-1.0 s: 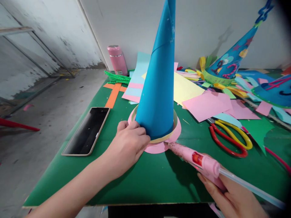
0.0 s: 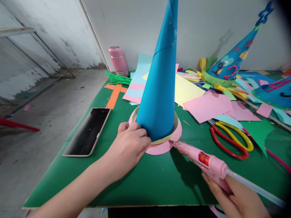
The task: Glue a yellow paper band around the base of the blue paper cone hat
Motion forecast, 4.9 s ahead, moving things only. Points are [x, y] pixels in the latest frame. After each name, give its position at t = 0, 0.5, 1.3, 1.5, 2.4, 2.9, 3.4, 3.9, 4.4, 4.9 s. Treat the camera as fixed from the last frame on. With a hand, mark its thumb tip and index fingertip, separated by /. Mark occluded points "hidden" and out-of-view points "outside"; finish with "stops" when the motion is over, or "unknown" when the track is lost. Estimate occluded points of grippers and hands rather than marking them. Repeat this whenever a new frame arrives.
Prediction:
blue paper cone hat with pink brim and yellow band: [159, 98] [158, 99] [158, 104] [158, 104] [161, 103] [158, 104] [152, 106] [155, 100] stops
pink hot glue gun: [207, 161] [211, 158] [248, 140] [259, 135] stops
left hand: [148, 142]/[149, 149] [148, 142]/[148, 149] [136, 150]/[134, 134] [134, 156]/[134, 143] [122, 145]/[128, 134] [111, 134]/[137, 122] [119, 135]/[137, 125] [120, 137]/[141, 125] [124, 138]/[141, 126] [124, 139]/[140, 127]
right hand: [208, 182]/[201, 164] [211, 180]/[206, 160] unknown

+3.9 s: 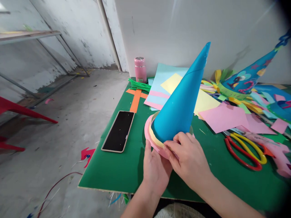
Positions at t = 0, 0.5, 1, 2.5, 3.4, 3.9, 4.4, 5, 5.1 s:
left hand: [153, 139]/[168, 130] [155, 140]/[167, 131] [154, 140]/[166, 131] [149, 139]/[164, 130] [151, 137]/[164, 128] [161, 140]/[170, 130] [162, 138]/[171, 131] [165, 141]/[170, 132] [165, 141]/[170, 132]
right hand: [168, 147]/[166, 149] [168, 145]/[165, 150] [167, 146]/[165, 152] [165, 149]/[164, 156] [183, 147]/[177, 148] [176, 146]/[171, 144] [180, 145]/[175, 145] [177, 144]/[172, 142] [177, 144]/[172, 142]

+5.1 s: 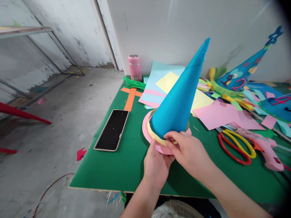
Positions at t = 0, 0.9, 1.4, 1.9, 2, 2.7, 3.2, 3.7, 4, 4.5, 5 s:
blue paper cone hat with pink brim and yellow band: [176, 106] [173, 106] [174, 107] [169, 104] [170, 104] [182, 106] [176, 107] [172, 106] [174, 106] [174, 106] [167, 103]
left hand: [158, 139]/[164, 130] [156, 140]/[163, 131] [155, 139]/[163, 131] [156, 139]/[165, 131] [156, 139]/[165, 131] [151, 137]/[160, 129] [157, 141]/[162, 136] [157, 141]/[163, 133] [158, 141]/[163, 133] [158, 141]/[163, 133] [158, 142]/[162, 140]
right hand: [169, 142]/[165, 140] [165, 143]/[163, 147] [165, 142]/[163, 147] [168, 141]/[164, 143] [169, 140]/[165, 144] [172, 140]/[170, 142] [171, 139]/[165, 135] [171, 138]/[166, 140] [171, 138]/[167, 142] [171, 139]/[167, 141] [162, 138]/[159, 136]

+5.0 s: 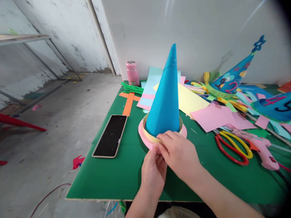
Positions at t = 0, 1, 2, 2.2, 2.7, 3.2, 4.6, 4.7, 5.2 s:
blue paper cone hat with pink brim and yellow band: [165, 108] [171, 109] [169, 109] [169, 109] [169, 110] [176, 111] [175, 110] [173, 109] [172, 109]
left hand: [157, 147]/[161, 145] [156, 146]/[160, 149] [157, 148]/[160, 147] [157, 147]/[160, 148] [154, 145]/[159, 137] [161, 146]/[165, 140] [164, 146]/[169, 144] [167, 146]/[171, 144] [169, 147]/[173, 145]
right hand: [161, 143]/[158, 141] [163, 140]/[162, 145] [161, 140]/[162, 148] [161, 140]/[162, 148] [176, 141]/[170, 142] [174, 142]/[168, 144] [170, 143]/[165, 143] stops

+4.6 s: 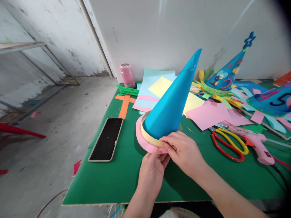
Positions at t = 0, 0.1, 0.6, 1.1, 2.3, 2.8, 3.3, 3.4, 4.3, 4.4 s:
left hand: [159, 147]/[163, 145] [162, 147]/[165, 145] [164, 147]/[167, 146] [164, 149]/[166, 144] [152, 145]/[157, 140] [151, 145]/[158, 140] [154, 146]/[160, 144] [157, 147]/[161, 145] stops

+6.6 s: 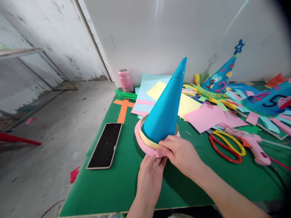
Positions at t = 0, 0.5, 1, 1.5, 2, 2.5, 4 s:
blue paper cone hat with pink brim and yellow band: [163, 114] [171, 117] [168, 121] [168, 121] [168, 121] [167, 122] [165, 119]
left hand: [157, 153]/[157, 146] [150, 184]/[150, 173] [164, 143]/[147, 125] unknown
right hand: [163, 147]/[159, 150] [177, 156]/[165, 152] [190, 141]/[192, 124] [183, 139]/[183, 123] [184, 159]/[175, 152] [186, 159]/[177, 150] [186, 159]/[178, 150]

